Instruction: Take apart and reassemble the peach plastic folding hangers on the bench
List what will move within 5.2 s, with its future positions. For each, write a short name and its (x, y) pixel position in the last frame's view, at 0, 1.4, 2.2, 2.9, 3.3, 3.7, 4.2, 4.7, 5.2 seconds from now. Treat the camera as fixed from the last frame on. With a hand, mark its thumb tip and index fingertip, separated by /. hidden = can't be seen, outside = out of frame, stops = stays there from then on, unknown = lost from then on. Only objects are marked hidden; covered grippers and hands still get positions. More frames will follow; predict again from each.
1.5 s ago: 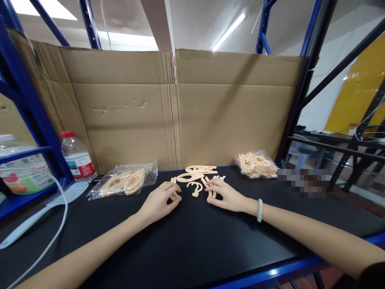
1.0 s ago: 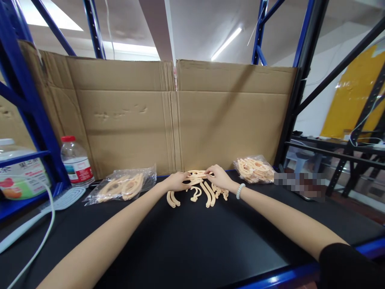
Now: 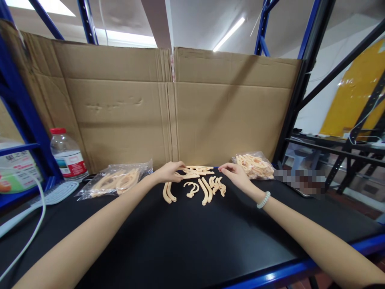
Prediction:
peach folding hanger: (189, 173) (195, 199) (189, 199) (187, 201) (193, 201) (186, 221) (181, 234) (181, 240) (176, 221)
peach hanger end piece: hidden hidden hidden hidden hidden hidden (220, 210) (219, 220) (225, 177)
left hand: (181, 178)/(186, 169) (188, 199)/(187, 196) (182, 193)/(181, 198) (181, 193)/(180, 197) (192, 203)/(190, 209) (197, 208)/(193, 210) (197, 210)/(197, 222) (197, 214)/(190, 229) (193, 200)/(193, 214)
right hand: (221, 169)/(218, 170) (203, 196)/(207, 201) (205, 194)/(205, 197) (205, 197)/(210, 194) (203, 199)/(205, 197) (204, 202)/(200, 204) (202, 209)/(199, 214) (205, 212)/(202, 221) (218, 178)/(212, 182)

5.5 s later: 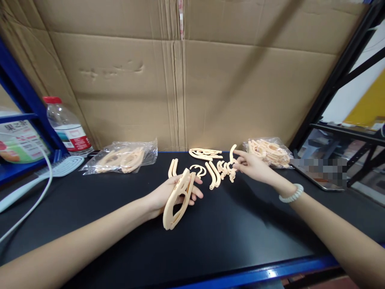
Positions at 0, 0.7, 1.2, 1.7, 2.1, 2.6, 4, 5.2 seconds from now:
peach folding hanger: (179, 201) (188, 202) (191, 201) (196, 194) (193, 191) (190, 189) (187, 185) (190, 192)
peach hanger end piece: (232, 156) (225, 170) (228, 169) hidden hidden hidden hidden hidden
peach curved hanger arm: hidden hidden hidden hidden hidden (209, 198) (221, 177) (214, 168)
left hand: (197, 178)/(201, 184) (192, 183)/(198, 178) (191, 181)/(197, 176) (202, 185)/(204, 191) (196, 181)/(199, 192) (195, 179)/(194, 188) (187, 176)/(187, 183) (197, 180)/(196, 187)
right hand: (233, 165)/(229, 151) (223, 175)/(217, 171) (212, 199)/(202, 190) (207, 205)/(205, 208) (210, 198)/(206, 201) (215, 196)/(212, 202) (226, 178)/(220, 184) (214, 193)/(200, 189)

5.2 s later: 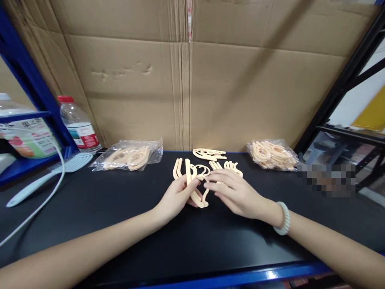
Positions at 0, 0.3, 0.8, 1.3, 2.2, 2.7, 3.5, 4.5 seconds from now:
peach folding hanger: (194, 190) (194, 191) (197, 194) (194, 199) (185, 219) (179, 198) (194, 190) (204, 199)
peach hanger end piece: hidden hidden hidden (224, 197) (217, 195) (243, 154) (229, 170) hidden
left hand: (202, 178)/(200, 185) (201, 180)/(199, 184) (201, 183)/(202, 184) (198, 185)/(202, 178) (201, 188)/(199, 196) (190, 168)/(190, 177) (186, 166)/(185, 174) (211, 201)/(205, 202)
right hand: (218, 192)/(205, 187) (216, 197)/(207, 198) (218, 184)/(209, 172) (212, 184)/(210, 189) (211, 195)/(222, 211) (240, 156)/(231, 157) (232, 172)/(218, 166) (210, 207)/(216, 206)

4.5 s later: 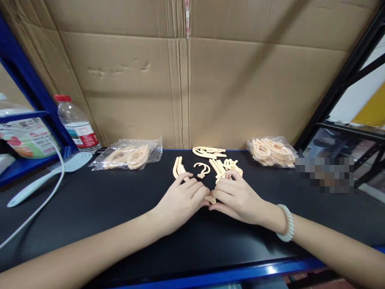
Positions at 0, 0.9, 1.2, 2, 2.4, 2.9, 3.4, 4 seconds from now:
peach folding hanger: (205, 197) (178, 173) (177, 172) (180, 167) (176, 164) (177, 163) (179, 162) (180, 161)
peach hanger hook: (212, 199) (218, 181) (218, 179) (205, 175) (200, 170) (212, 167) stops
left hand: (211, 199)/(205, 200) (180, 173)/(182, 177) (173, 174)/(178, 177) (189, 180)/(191, 176) (188, 181)/(190, 176) (190, 179)/(190, 176) (190, 178)/(190, 174) (189, 178)/(190, 172)
right hand: (210, 205)/(216, 203) (214, 186)/(212, 185) (215, 183)/(213, 183) (203, 181)/(201, 178) (196, 175)/(195, 172) (231, 176)/(222, 166) (231, 169)/(225, 158) (222, 178)/(213, 170)

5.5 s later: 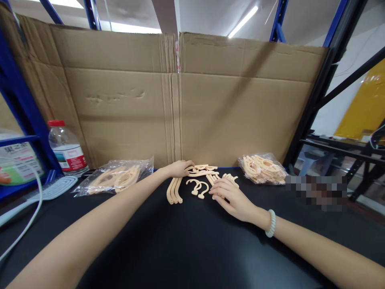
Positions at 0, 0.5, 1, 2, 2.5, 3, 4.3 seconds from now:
peach folding hanger: (199, 171) (198, 169) (199, 191) (190, 211) (189, 211) (191, 209) (179, 257)
peach hanger end piece: hidden hidden hidden hidden hidden (226, 185) (226, 233)
left hand: (191, 172)/(193, 168) (191, 172)/(188, 171) (189, 198)/(190, 195) (184, 200)/(186, 205) (184, 195)/(184, 205) (190, 205)/(190, 213) (201, 225)/(197, 241)
right hand: (215, 197)/(209, 197) (217, 191)/(212, 193) (217, 187)/(215, 191) (208, 209)/(212, 212) (213, 201)/(216, 204) (214, 200)/(218, 197) (213, 226)/(204, 234)

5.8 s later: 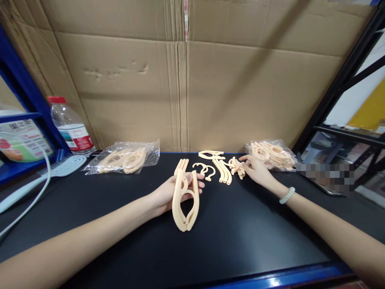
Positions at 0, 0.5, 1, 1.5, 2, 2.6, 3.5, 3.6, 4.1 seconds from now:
peach folding hanger: (186, 202) (190, 201) (196, 198) (198, 201) (195, 192) stops
peach curved hanger arm: hidden hidden hidden hidden (216, 201) (217, 199) (215, 169) (215, 169) (214, 165)
left hand: (196, 175)/(203, 178) (196, 175)/(202, 175) (185, 165)/(201, 178) (204, 185)/(203, 191) (200, 182)/(197, 188) (197, 180)/(197, 190) (195, 178)/(194, 186) (194, 178)/(193, 186) (197, 177)/(197, 185)
right hand: (244, 164)/(238, 162) (216, 199)/(205, 194) (209, 217)/(205, 209) (212, 210)/(211, 211) (215, 204)/(217, 205) (222, 196)/(219, 206) (220, 179)/(216, 182) (220, 180)/(215, 182) (216, 194)/(206, 189)

